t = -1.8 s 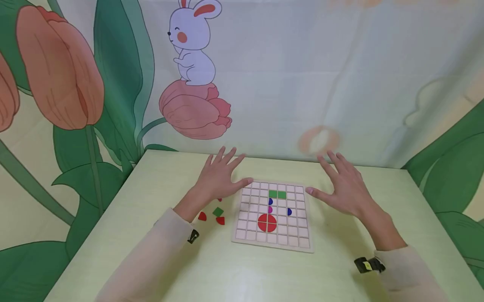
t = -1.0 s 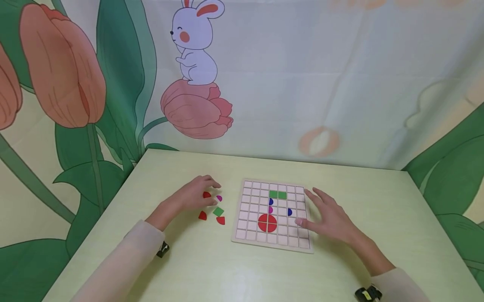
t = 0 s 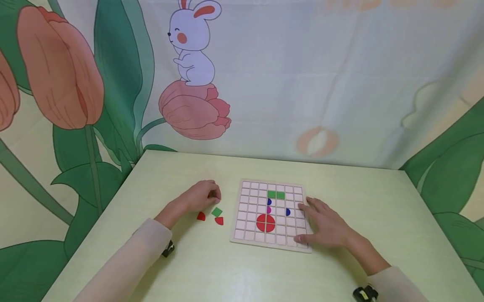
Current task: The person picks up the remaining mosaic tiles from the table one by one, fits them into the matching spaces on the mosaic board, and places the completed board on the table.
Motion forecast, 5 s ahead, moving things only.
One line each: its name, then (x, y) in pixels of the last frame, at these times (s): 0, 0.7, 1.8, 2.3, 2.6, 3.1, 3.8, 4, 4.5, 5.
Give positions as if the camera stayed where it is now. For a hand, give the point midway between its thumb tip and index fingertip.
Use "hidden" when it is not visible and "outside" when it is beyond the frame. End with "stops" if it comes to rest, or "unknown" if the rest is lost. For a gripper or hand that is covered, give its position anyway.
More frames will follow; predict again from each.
magenta semicircle tile: (217, 200) (216, 201) (252, 186) (272, 190) (280, 194) (288, 201) stops
left hand: (221, 197) (219, 198) (253, 183) (271, 185) (279, 189) (284, 193) (285, 198) (286, 199) (284, 198) (259, 187)

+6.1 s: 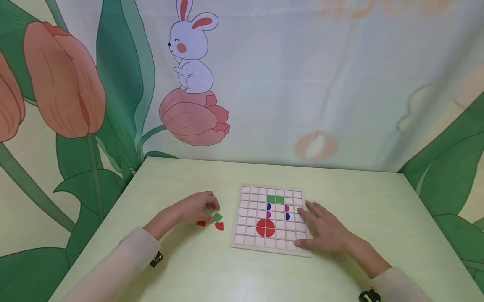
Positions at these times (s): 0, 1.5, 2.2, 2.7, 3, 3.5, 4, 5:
green square tile: (217, 217) (217, 216) (233, 203) (257, 191) (270, 188) (286, 193) (288, 198) (288, 203)
left hand: (219, 211) (219, 212) (234, 198) (257, 186) (268, 184) (283, 188) (285, 192) (284, 196)

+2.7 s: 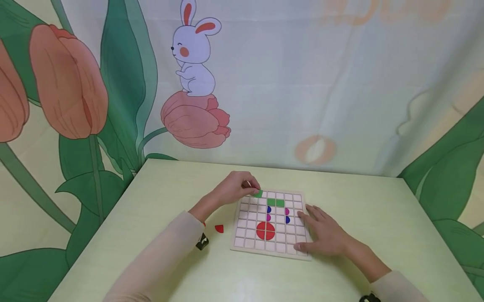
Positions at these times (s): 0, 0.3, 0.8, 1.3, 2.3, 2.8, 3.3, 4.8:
green square tile: (257, 194) (270, 191) (286, 196) (288, 201) stops
left hand: (258, 189) (269, 187) (283, 192) (285, 195) (284, 199) (280, 193) (252, 184) (209, 199)

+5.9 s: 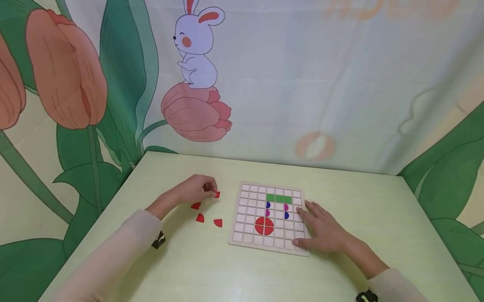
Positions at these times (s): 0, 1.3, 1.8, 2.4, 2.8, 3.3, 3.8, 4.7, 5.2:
red quarter-circle tile: (216, 195) (264, 201) (275, 210) (281, 221) (281, 223) stops
left hand: (219, 192) (264, 195) (273, 203) (280, 212) (279, 215) (279, 217) (278, 215) (249, 196) (226, 192)

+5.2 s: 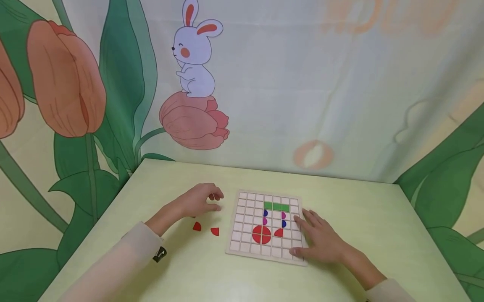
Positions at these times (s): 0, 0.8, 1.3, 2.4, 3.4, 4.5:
red quarter-circle tile: hidden (193, 214) (193, 214) (195, 215) (228, 208) (287, 227)
left hand: (223, 199) (199, 211) (197, 211) (199, 211) (230, 204) (284, 217)

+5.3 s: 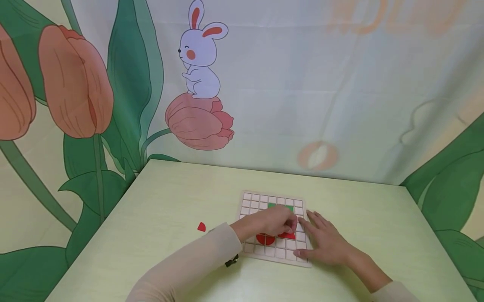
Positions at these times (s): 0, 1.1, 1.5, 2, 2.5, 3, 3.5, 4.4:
left hand: (288, 225) (288, 230) (288, 228) (275, 217) (263, 209) (239, 205) (213, 213) (205, 218)

